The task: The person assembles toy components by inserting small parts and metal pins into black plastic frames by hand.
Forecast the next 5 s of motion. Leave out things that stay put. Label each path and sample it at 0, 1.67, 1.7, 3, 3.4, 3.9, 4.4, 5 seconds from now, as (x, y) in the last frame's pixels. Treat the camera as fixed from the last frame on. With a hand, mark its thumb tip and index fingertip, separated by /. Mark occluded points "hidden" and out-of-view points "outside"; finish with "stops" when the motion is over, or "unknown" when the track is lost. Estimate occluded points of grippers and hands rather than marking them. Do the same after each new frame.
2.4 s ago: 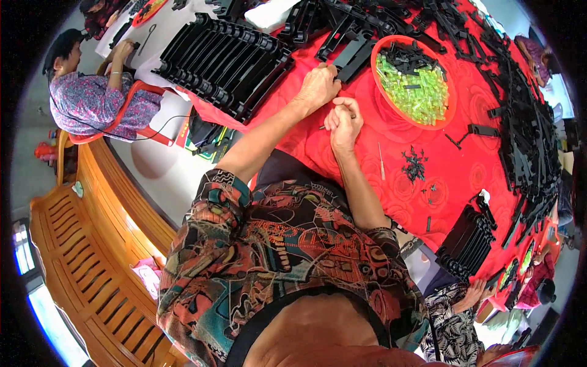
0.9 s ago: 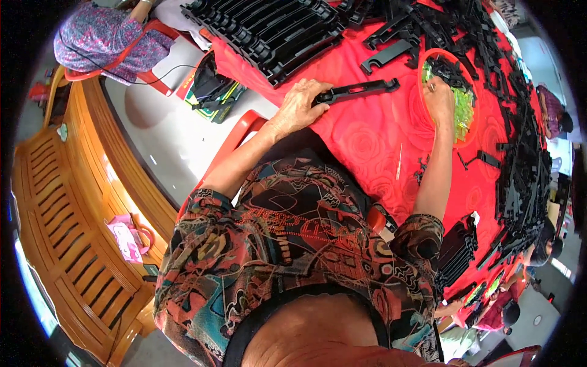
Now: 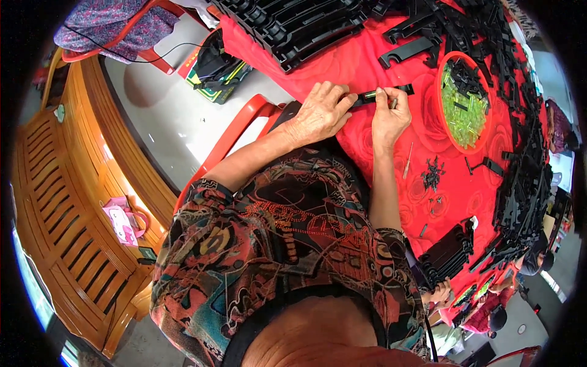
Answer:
metal pin tool: (393, 103) (393, 100) (393, 100) hidden (420, 119) (390, 96) (383, 99) hidden
right hand: (379, 90)/(384, 92) (379, 91)/(382, 92) (379, 90)/(382, 92) (367, 98)/(371, 94) (442, 105)/(421, 86) (423, 81)/(404, 70) (407, 77)/(392, 70) (384, 76)/(373, 71)

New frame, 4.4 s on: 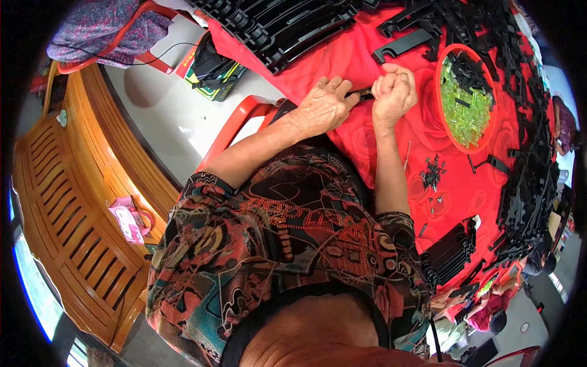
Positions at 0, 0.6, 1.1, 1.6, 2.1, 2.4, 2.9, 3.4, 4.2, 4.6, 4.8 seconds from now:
metal pin tool: (378, 95) hidden hidden hidden hidden hidden (397, 146) (387, 139) (391, 100) hidden hidden
small black cover strip: (462, 103) (462, 103) (462, 103) (462, 103) (462, 103) (434, 110) (370, 131) (361, 120) (365, 91) stops
left hand: (347, 108)/(352, 98) (344, 108)/(348, 100) (347, 110)/(346, 102) (344, 105)/(351, 94) (345, 102)/(352, 91) (348, 104)/(357, 90) (363, 138)/(359, 126) (355, 130)/(351, 128) (334, 113)/(343, 98) (341, 105)/(354, 92) (342, 107)/(356, 93)
right hand: (403, 72)/(387, 65) (378, 72)/(366, 67) (376, 76)/(364, 72) (451, 90)/(452, 84) (462, 103)/(467, 94) (463, 98)/(466, 96) (382, 134)/(383, 128) (375, 116)/(377, 115) (375, 87)/(378, 91) stops

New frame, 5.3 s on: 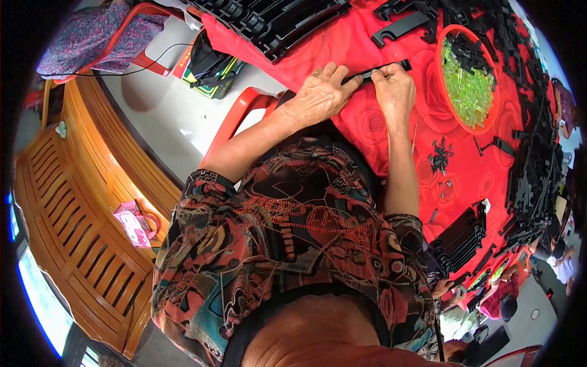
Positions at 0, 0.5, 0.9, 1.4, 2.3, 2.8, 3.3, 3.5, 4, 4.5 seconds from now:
metal pin tool: hidden hidden hidden hidden (420, 86) (394, 72) (391, 71) (388, 70) (381, 70) (422, 80)
right hand: (374, 71)/(379, 74) (370, 73)/(380, 74) (370, 74)/(381, 74) (369, 75)/(384, 75) (444, 70)/(433, 57) (418, 57)/(411, 47) (412, 55)/(404, 45) (407, 51)/(397, 41) (399, 45)/(387, 42) (435, 61)/(429, 52)

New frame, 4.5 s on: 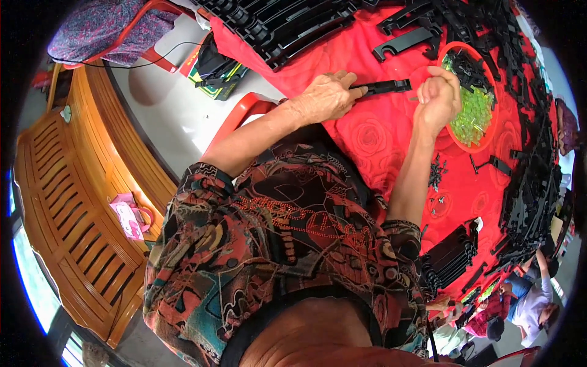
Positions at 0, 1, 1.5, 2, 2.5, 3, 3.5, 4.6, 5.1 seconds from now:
black plastic frame: (369, 89) (356, 93) (353, 87) (351, 88) (352, 89) (351, 90) (354, 90) (346, 90) outside
metal pin tool: (422, 97) (402, 117) (392, 126) (382, 88) (374, 91) (371, 93) hidden (411, 107) (372, 102)
left hand: (350, 101)/(363, 89) (351, 99)/(348, 86) (333, 90)/(349, 82) (332, 99)/(340, 90) (332, 101)/(340, 91) (331, 103)/(342, 93) (334, 104)/(344, 94) (324, 103)/(332, 91) outside
right hand: (436, 79)/(430, 69) (350, 115)/(356, 121) (406, 104)/(395, 95) (419, 71)/(406, 64) (408, 67)/(394, 63) (406, 66)/(390, 64) unknown

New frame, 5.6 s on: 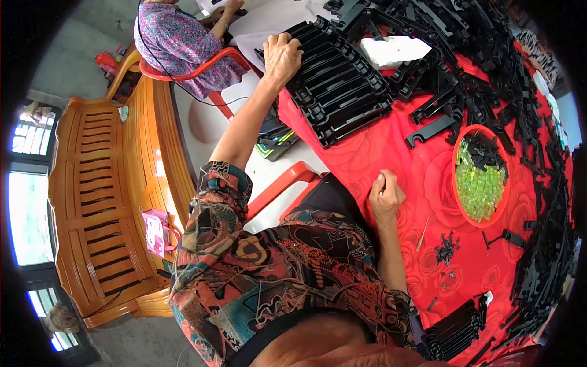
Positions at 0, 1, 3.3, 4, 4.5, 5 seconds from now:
black plastic frame: (430, 130) (433, 125) (387, 174) stops
metal pin tool: (382, 190) (386, 195) (416, 183) (407, 188) (402, 184) (404, 181)
left hand: (300, 52)/(297, 45) (416, 146)/(414, 130) (364, 183)/(372, 164) (370, 189)/(381, 175) (373, 184)/(377, 176) (374, 180)/(377, 175)
right hand: (382, 175)/(383, 170) (388, 175)/(391, 172) (404, 175)/(407, 172) (398, 180)/(399, 176) (393, 178)/(397, 176) (394, 173)/(397, 172)

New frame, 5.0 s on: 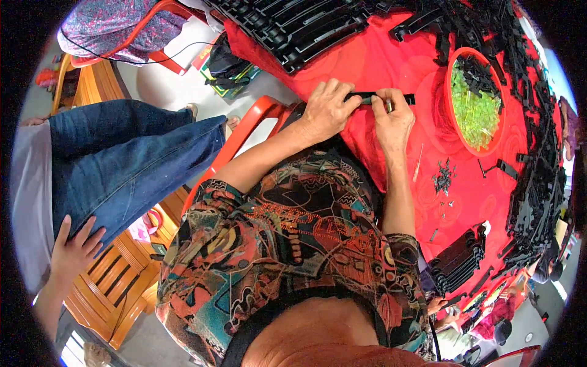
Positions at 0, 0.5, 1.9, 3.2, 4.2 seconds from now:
metal pin tool: (389, 106) (395, 108) (405, 111) (378, 107) (399, 104)
right hand: (376, 97)/(380, 95) (379, 97)/(381, 98) (440, 104)/(424, 91) (396, 92)/(379, 86) (430, 98)/(410, 85)

